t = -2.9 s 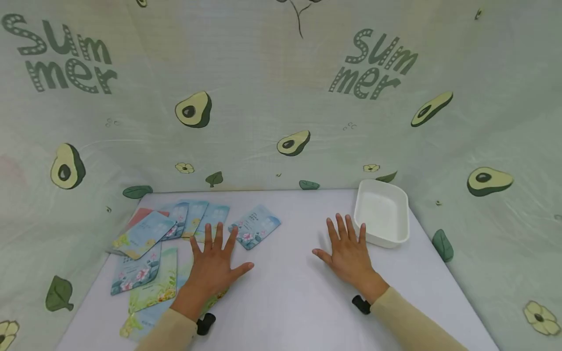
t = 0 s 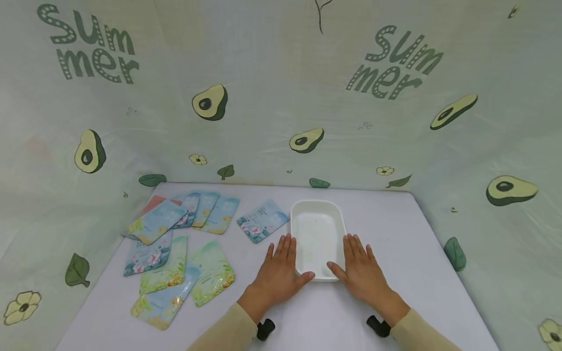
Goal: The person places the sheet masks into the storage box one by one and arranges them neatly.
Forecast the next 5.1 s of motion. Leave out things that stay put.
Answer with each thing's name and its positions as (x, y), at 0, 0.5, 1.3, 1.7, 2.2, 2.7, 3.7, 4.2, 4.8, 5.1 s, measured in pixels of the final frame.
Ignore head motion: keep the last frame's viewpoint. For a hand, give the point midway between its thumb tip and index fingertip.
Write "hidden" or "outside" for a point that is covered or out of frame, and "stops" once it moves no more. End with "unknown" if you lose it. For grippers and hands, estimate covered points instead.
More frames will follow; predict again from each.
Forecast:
white plastic storage box: (318, 241) (316, 243) (316, 243) (315, 243) (314, 242) (302, 240) stops
blue sheet mask with pink flowers: (263, 221) (263, 221) (263, 221) (263, 221) (263, 221) (263, 221) (251, 236) (251, 238) (250, 235) (251, 226)
left hand: (305, 259) (303, 262) (302, 260) (301, 261) (300, 262) (292, 250) (256, 256) (250, 228) (245, 233) (244, 225)

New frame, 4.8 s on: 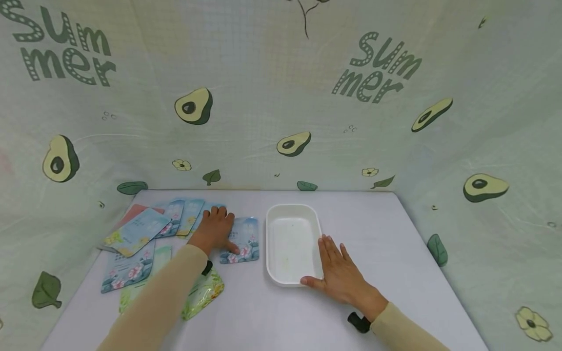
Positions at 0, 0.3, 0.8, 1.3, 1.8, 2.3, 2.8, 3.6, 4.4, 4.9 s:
blue sheet mask with pink flowers: (239, 241) (239, 231) (236, 224) (237, 225) (231, 223) (238, 220) (268, 222) (295, 234) (293, 236) (295, 239)
left hand: (234, 239) (232, 231) (227, 222) (225, 217) (220, 214) (224, 209) (256, 211) (289, 223) (288, 225) (287, 229)

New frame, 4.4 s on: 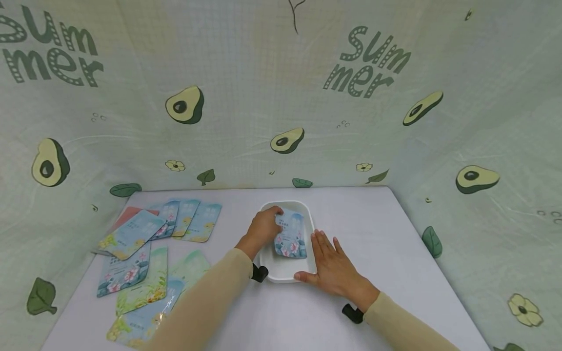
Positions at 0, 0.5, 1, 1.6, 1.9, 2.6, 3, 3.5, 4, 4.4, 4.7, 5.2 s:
green sheet mask with yellow flowers: (193, 277) (193, 277) (193, 277) (193, 277) (193, 277) (193, 277) (202, 272) (228, 256) (228, 252) (228, 254) (228, 251) (230, 242)
left hand: (283, 223) (283, 226) (283, 226) (281, 222) (268, 218) (188, 262) (208, 281) (236, 263) (229, 244) (227, 249) (225, 249) (225, 241)

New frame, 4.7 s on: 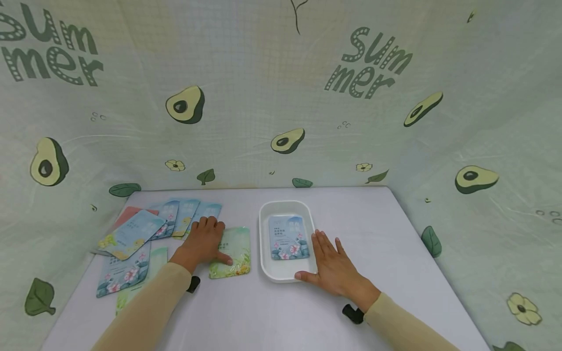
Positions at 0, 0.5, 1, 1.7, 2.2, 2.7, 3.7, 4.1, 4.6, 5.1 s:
green sheet mask with yellow flowers: (231, 253) (233, 243) (232, 235) (231, 236) (226, 235) (228, 231) (271, 222) (286, 228) (288, 231) (291, 230)
left hand: (225, 249) (225, 241) (225, 233) (221, 231) (213, 223) (215, 226) (261, 216) (277, 222) (280, 224) (282, 224)

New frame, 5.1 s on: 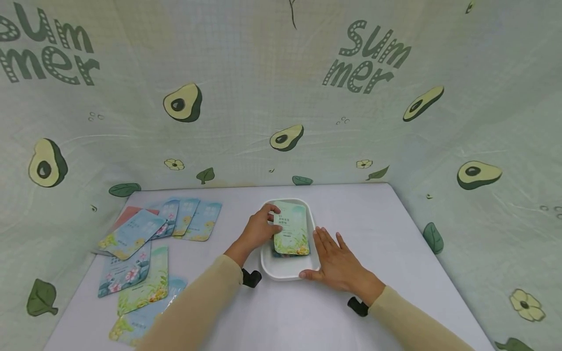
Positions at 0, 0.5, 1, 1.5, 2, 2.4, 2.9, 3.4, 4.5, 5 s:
light blue sheet mask with yellow flowers: (133, 234) (133, 234) (133, 234) (133, 234) (133, 234) (133, 234) (135, 234) (155, 234) (219, 246) (218, 247)
left hand: (282, 222) (287, 224) (284, 225) (270, 223) (209, 244) (149, 253) (132, 253) (170, 255) (221, 260) (216, 241)

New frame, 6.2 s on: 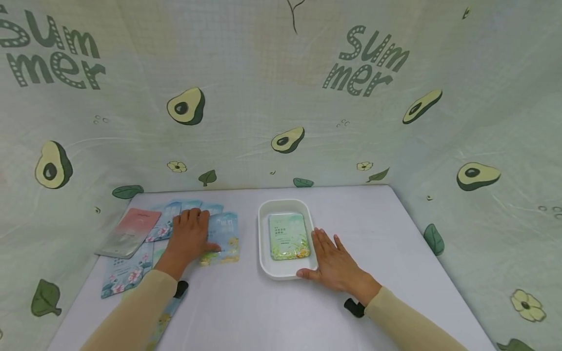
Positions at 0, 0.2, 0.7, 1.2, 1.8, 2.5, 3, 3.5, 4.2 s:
light blue sheet mask with yellow flowers: (220, 239) (219, 238) (219, 240) (225, 240) (229, 242) (237, 232) (239, 214) (264, 213) (294, 229)
left hand: (210, 237) (208, 236) (207, 235) (213, 229) (217, 233) (223, 222) (229, 204) (252, 202) (286, 218)

